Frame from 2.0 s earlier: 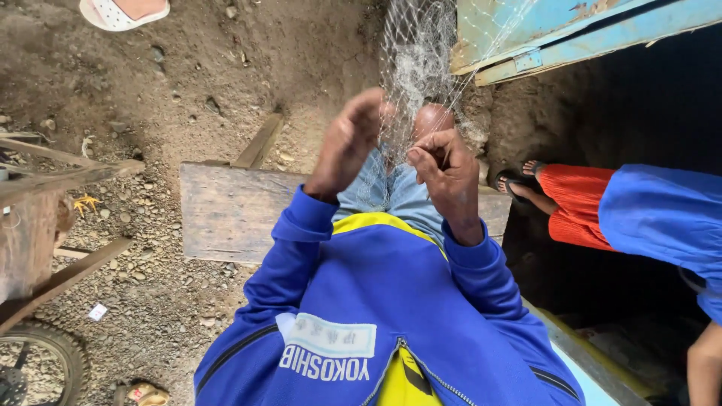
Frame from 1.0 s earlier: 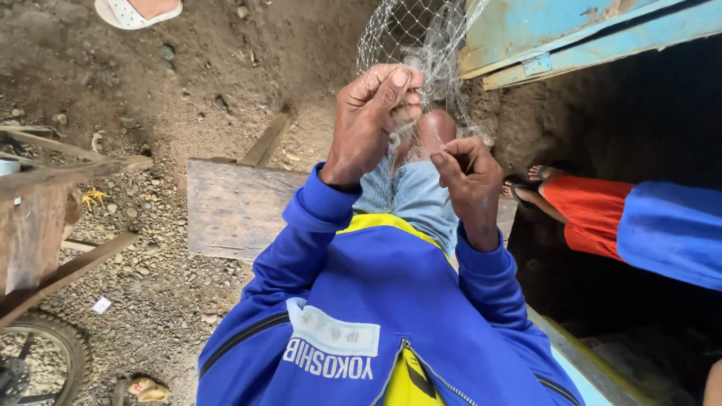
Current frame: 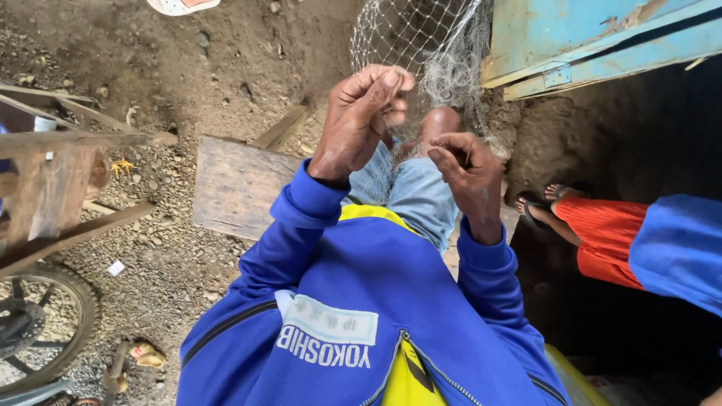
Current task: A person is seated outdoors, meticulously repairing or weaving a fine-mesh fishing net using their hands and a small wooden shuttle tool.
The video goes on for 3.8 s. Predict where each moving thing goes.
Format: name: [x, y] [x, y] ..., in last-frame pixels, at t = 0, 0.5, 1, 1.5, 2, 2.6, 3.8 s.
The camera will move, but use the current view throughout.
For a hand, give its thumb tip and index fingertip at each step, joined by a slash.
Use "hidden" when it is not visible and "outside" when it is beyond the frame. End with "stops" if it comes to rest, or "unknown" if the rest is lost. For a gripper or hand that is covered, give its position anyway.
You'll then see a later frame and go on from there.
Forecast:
white fine-mesh fishing net: [429, 54] [438, 64] [412, 61] [357, 38] [356, 35] [365, 36] [368, 43]
slim wooden netting shuttle: hidden hidden [513, 191] [458, 170] [391, 139] [379, 164] [633, 180]
left hand: [394, 78]/[407, 83] [424, 107]/[424, 111] [392, 108]/[399, 121] [345, 83]/[363, 82] [348, 89]/[365, 87] [361, 93]/[377, 90] [374, 118]/[374, 116]
right hand: [433, 151]/[434, 145] [469, 153]/[458, 147] [520, 167]/[503, 174] [459, 145]/[464, 138] [383, 138]/[389, 129] [380, 146]/[385, 140] outside

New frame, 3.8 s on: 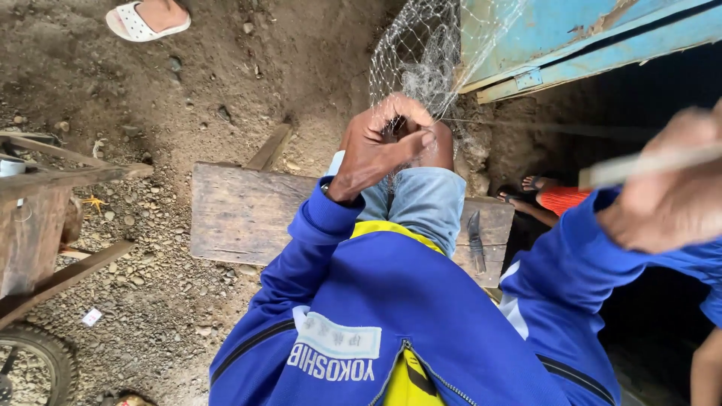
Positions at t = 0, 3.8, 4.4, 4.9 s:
white fine-mesh fishing net: [424, 62] [396, 54] [422, 53] [411, 55]
slim wooden netting shuttle: [666, 161] hidden hidden [457, 130]
left hand: [432, 131]/[430, 129] [397, 112]/[398, 107] [449, 135]/[437, 130] [409, 114]/[418, 122]

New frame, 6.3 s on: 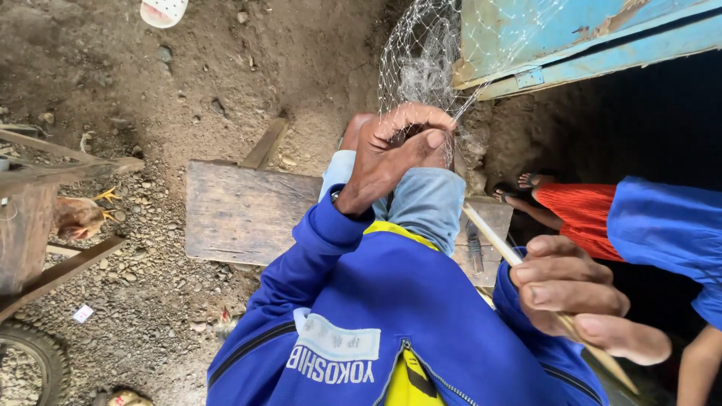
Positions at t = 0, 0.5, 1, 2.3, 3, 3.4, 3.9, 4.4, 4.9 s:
white fine-mesh fishing net: [426, 63] [425, 65] [432, 56] [417, 86] [389, 62] [381, 48] [384, 44] [386, 46] [384, 53]
slim wooden netting shuttle: [532, 282] [609, 313] [672, 170] [472, 197] [463, 194] [514, 136] [547, 34] [537, 2] [458, 52]
left hand: [444, 134]/[452, 127] [446, 131]/[451, 126] [448, 124]/[446, 129] [354, 66]/[362, 79] [357, 90]/[368, 92] [357, 95]/[367, 91] [361, 100]/[373, 99] [368, 103]/[379, 102] [371, 109]/[382, 108]
right hand: [585, 336]/[574, 323] outside/[675, 360] outside/[717, 162] [470, 191]/[459, 183] [464, 176]/[462, 171] [514, 125]/[514, 117] [474, 40]/[473, 58] [462, 27]/[447, 37] [420, 104]/[406, 115]

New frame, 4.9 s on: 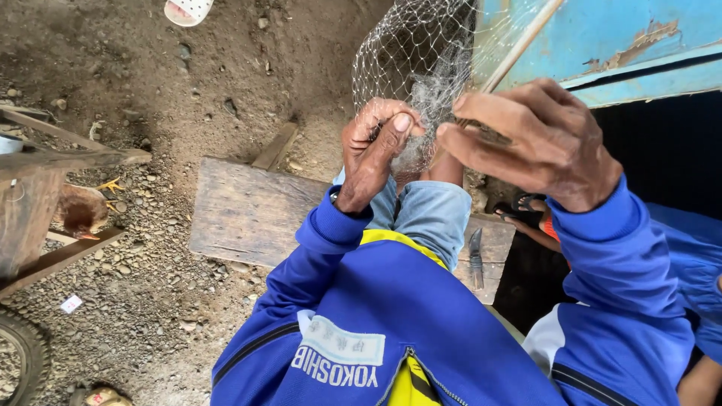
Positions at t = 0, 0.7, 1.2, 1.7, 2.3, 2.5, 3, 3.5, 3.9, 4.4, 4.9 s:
white fine-mesh fishing net: [424, 70] [418, 62] [449, 71] [446, 85] [458, 83] [449, 80] [459, 85] [458, 69] [467, 68] stops
slim wooden netting shuttle: [499, 74] [675, 249] [502, 259] [479, 263] [460, 278] [455, 286] [388, 316] [450, 219] [509, 124] [497, 116] [503, 166]
left hand: [407, 120]/[416, 121] [394, 114]/[405, 113] [422, 114]/[433, 115] [418, 115]/[425, 124] [453, 139]/[455, 129] [447, 140]/[446, 129] [460, 140]/[461, 136] [469, 123]/[465, 122] [475, 127]/[473, 124] [476, 126]/[474, 121] [477, 127]/[481, 123]
right hand: [456, 120]/[443, 128] [594, 234]/[600, 218] [495, 262]/[491, 250] [475, 266]/[469, 252] [455, 284]/[449, 268] [449, 294]/[439, 280] [394, 322]/[377, 313] [540, 179]/[547, 155] [505, 118]/[502, 116] [503, 120]/[503, 106] [507, 194]/[501, 196]

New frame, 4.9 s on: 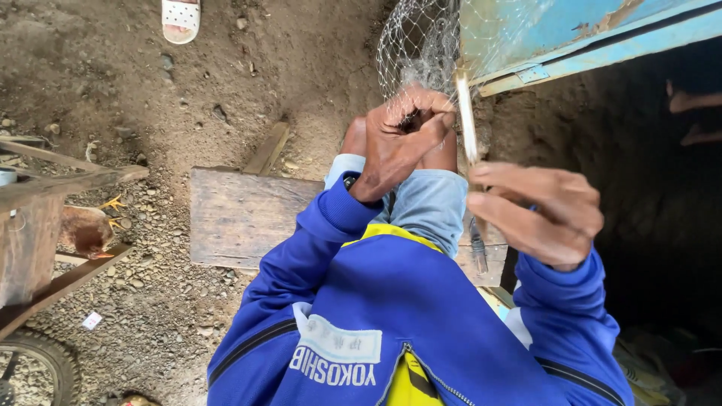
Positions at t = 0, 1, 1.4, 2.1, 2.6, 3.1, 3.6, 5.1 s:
white fine-mesh fishing net: [426, 54] [428, 55] [422, 55] [422, 63] [429, 61] [434, 62] [430, 72] [421, 78]
slim wooden netting shuttle: [472, 158] [460, 126] [627, 182] [507, 102] [486, 215] [413, 283] [411, 264] [460, 260]
left hand: [447, 116]/[451, 111] [456, 117]/[454, 114] [438, 124]/[441, 123] [441, 128]/[440, 124] [445, 128]/[446, 123] [443, 115]/[441, 127] [439, 132]/[443, 124] [417, 123]/[421, 119]
right hand: [479, 186]/[471, 190] [473, 165]/[450, 162] [600, 238]/[592, 206] [468, 124]/[472, 122] [466, 234]/[466, 232] [404, 275]/[395, 279] [399, 255]/[390, 261] [440, 240]/[432, 243]

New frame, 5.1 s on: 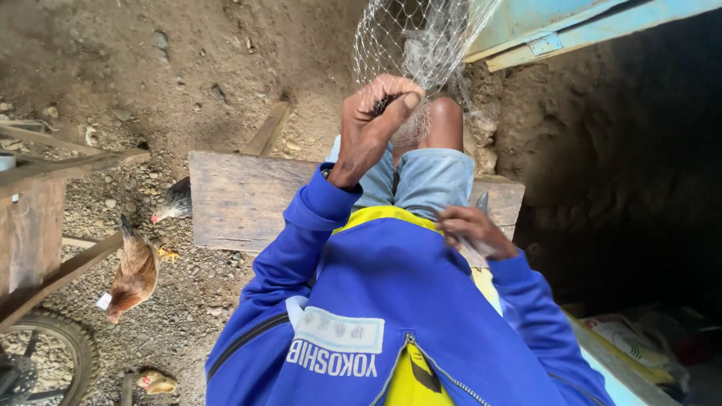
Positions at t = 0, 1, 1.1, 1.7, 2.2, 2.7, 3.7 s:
white fine-mesh fishing net: [422, 47] [408, 43] [411, 41] [404, 34] [410, 34] [413, 36] [415, 29]
slim wooden netting shuttle: [465, 242] [407, 352] [420, 322] [558, 5] [475, 93] [449, 97] [407, 283]
left hand: [418, 97]/[423, 94] [417, 111]/[411, 102] [420, 117]/[415, 107] [411, 104]/[412, 108] [428, 109]/[426, 104] [440, 109]/[437, 103] [420, 93]/[420, 90]
right hand: [444, 222]/[436, 225] [424, 348]/[396, 341] [382, 358]/[351, 349] [528, 55]/[530, 27] [475, 87]/[469, 84] [443, 109]/[454, 83] [391, 262]/[382, 268]

